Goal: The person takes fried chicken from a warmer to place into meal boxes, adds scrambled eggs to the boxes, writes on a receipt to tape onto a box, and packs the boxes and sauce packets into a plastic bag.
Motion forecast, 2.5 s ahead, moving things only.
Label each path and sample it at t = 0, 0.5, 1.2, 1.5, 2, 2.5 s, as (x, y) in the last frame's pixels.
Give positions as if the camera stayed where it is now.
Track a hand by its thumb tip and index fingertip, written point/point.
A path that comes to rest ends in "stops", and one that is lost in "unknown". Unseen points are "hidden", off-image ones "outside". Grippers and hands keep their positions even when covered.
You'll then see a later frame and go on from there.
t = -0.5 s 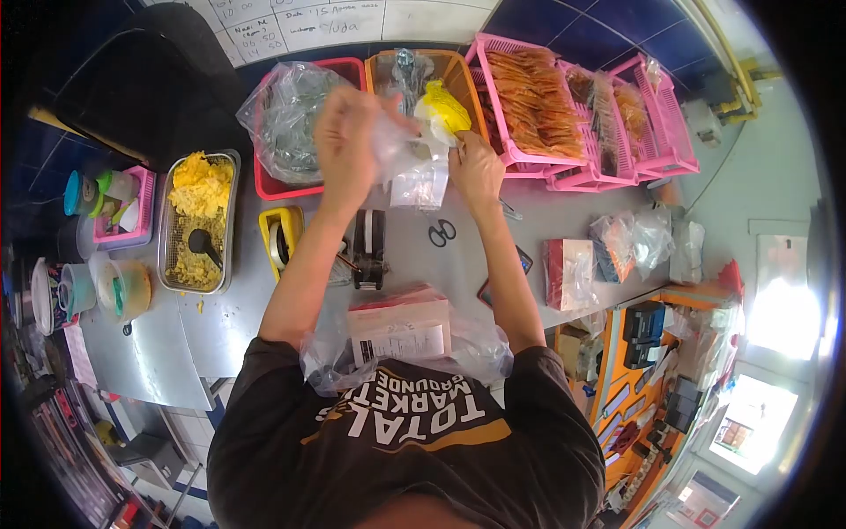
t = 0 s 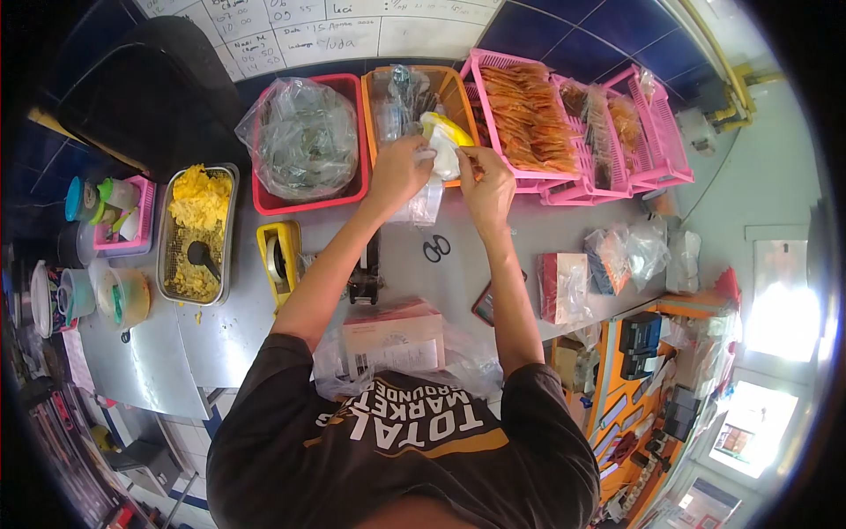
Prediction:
small clear plastic bag: (426, 157) (419, 150) (426, 155) (433, 158) (380, 148) (374, 185)
yellow and white plastic packet: (446, 139) (444, 143) (442, 140) (438, 138) (428, 129) (442, 153)
left hand: (436, 154)/(424, 143) (428, 148)/(422, 149) (437, 146)/(425, 135) (441, 157)/(437, 147) (404, 135)/(404, 143) (364, 145)/(357, 163)
right hand: (462, 155)/(467, 151) (457, 158)/(462, 151) (457, 139)/(450, 145) (447, 142)/(447, 136) (438, 145)/(441, 144) (439, 154)/(444, 136)

